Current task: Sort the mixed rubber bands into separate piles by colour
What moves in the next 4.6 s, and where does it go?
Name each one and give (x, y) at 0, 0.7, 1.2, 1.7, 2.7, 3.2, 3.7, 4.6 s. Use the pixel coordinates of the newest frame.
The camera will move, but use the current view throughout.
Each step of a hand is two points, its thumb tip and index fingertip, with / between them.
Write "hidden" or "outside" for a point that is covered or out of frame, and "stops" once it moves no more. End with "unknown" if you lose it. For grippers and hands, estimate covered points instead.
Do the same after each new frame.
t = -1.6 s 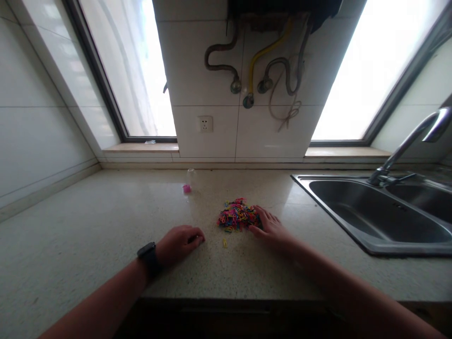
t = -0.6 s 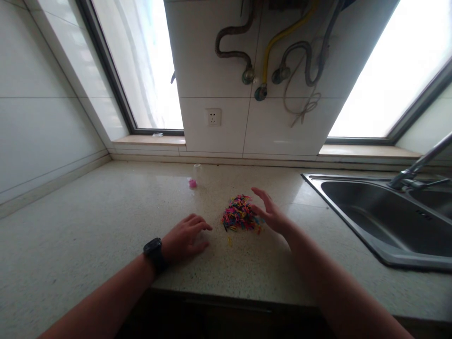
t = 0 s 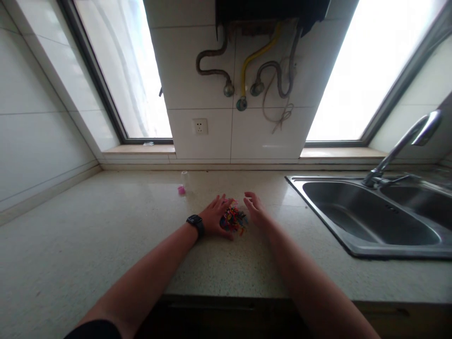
pile of mixed coloured rubber bands: (232, 218) (229, 211) (203, 190) (162, 198) (163, 211) (165, 211) (168, 211) (164, 212)
left hand: (230, 241)/(233, 201) (233, 219)/(235, 210) (210, 196)/(210, 192) (169, 202)/(167, 198) (153, 197)/(158, 195) (158, 201)/(162, 198) (170, 202)/(173, 199) (220, 210)/(212, 196)
right hand: (245, 199)/(244, 194) (245, 197)/(243, 195) (246, 197)/(242, 197) (245, 197)/(241, 198) (241, 216)/(239, 203) (241, 227)/(233, 213) (238, 218)/(233, 217) (245, 205)/(241, 205)

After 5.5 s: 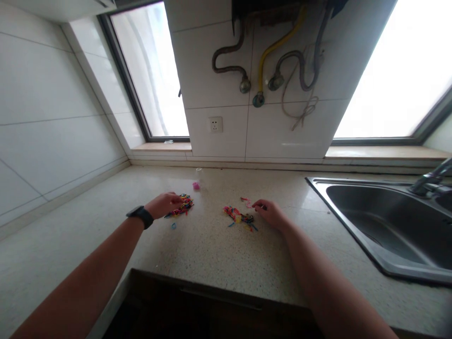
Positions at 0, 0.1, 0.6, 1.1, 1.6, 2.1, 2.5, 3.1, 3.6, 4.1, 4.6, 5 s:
small bunch of coloured rubber bands: (239, 217) (239, 217) (239, 217) (241, 218) (252, 217) (252, 216) (251, 217) (255, 216) (253, 219) (254, 218) (251, 220) (248, 218)
left hand: (184, 206)/(184, 207) (179, 219)/(180, 217) (180, 215)/(183, 210) (242, 232)/(230, 202) (256, 215)/(251, 199) (260, 230)/(262, 208) (258, 232)/(252, 203) (260, 223)/(258, 216) (260, 227)/(259, 219) (260, 226)/(258, 213) (259, 222)/(256, 221) (252, 217)/(249, 219)
right hand: (255, 207)/(251, 207) (255, 208)/(251, 208) (253, 210)/(249, 209) (261, 204)/(258, 201) (259, 203)/(256, 201) (259, 200)/(256, 200) (260, 199)/(257, 199) (258, 200)/(255, 200) (256, 199)/(254, 201) (255, 204)/(253, 205) (259, 203)/(256, 203) (261, 203)/(258, 203)

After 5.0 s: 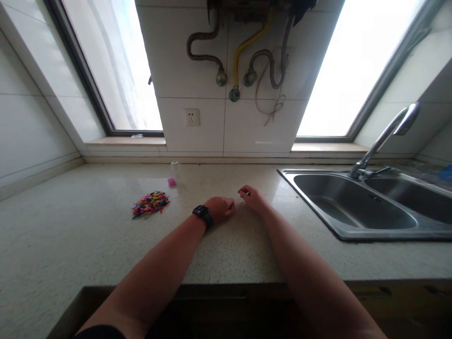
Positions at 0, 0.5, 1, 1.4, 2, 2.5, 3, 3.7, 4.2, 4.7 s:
small bunch of coloured rubber bands: (230, 209) (176, 182) hidden hidden hidden hidden hidden hidden hidden hidden
left hand: (233, 206)/(230, 209) (183, 180)/(181, 186) (150, 181)/(151, 186) (150, 194)/(153, 193) (153, 207)/(157, 201) (152, 197)/(157, 195) (146, 208)/(149, 204) (158, 198)/(164, 193) (165, 209)/(170, 194) (155, 199)/(163, 192)

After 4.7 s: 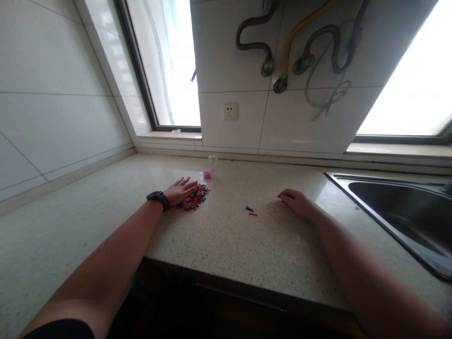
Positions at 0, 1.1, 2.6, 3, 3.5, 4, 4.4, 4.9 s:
left hand: (193, 191)/(199, 185) (249, 234)/(257, 215) (196, 185)/(195, 184) (190, 182)/(193, 179) (191, 189)/(196, 185) (187, 182)/(188, 180) (185, 173)/(188, 177) (176, 200)/(178, 196)

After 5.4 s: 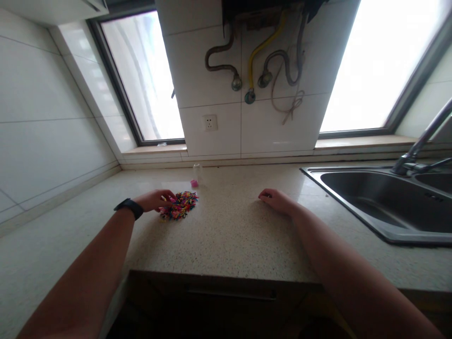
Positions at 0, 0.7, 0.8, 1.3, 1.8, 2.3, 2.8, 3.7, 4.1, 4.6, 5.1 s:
left hand: (173, 206)/(174, 201) (169, 214)/(168, 209) (170, 211)/(170, 206) (180, 211)/(183, 207) (188, 208)/(191, 203) (183, 208)/(183, 206) (184, 203)/(187, 200) (195, 207)/(197, 195) (180, 190)/(185, 182) (166, 193)/(173, 191) (159, 191)/(162, 191)

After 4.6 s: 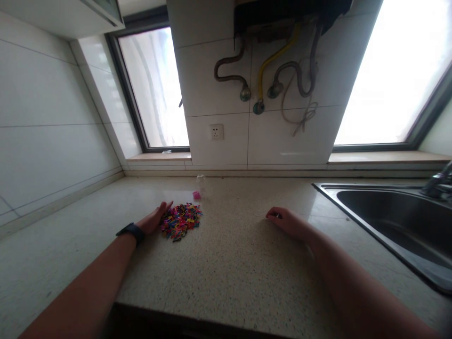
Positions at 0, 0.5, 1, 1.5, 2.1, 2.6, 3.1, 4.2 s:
left hand: (166, 205)/(173, 203) (158, 203)/(162, 202) unknown
right hand: (269, 217)/(267, 219) (269, 219)/(267, 220) (274, 216)/(269, 212) (281, 215)/(281, 205) (274, 215)/(273, 203) (277, 214)/(274, 204) (281, 218)/(276, 207) (309, 205)/(315, 207)

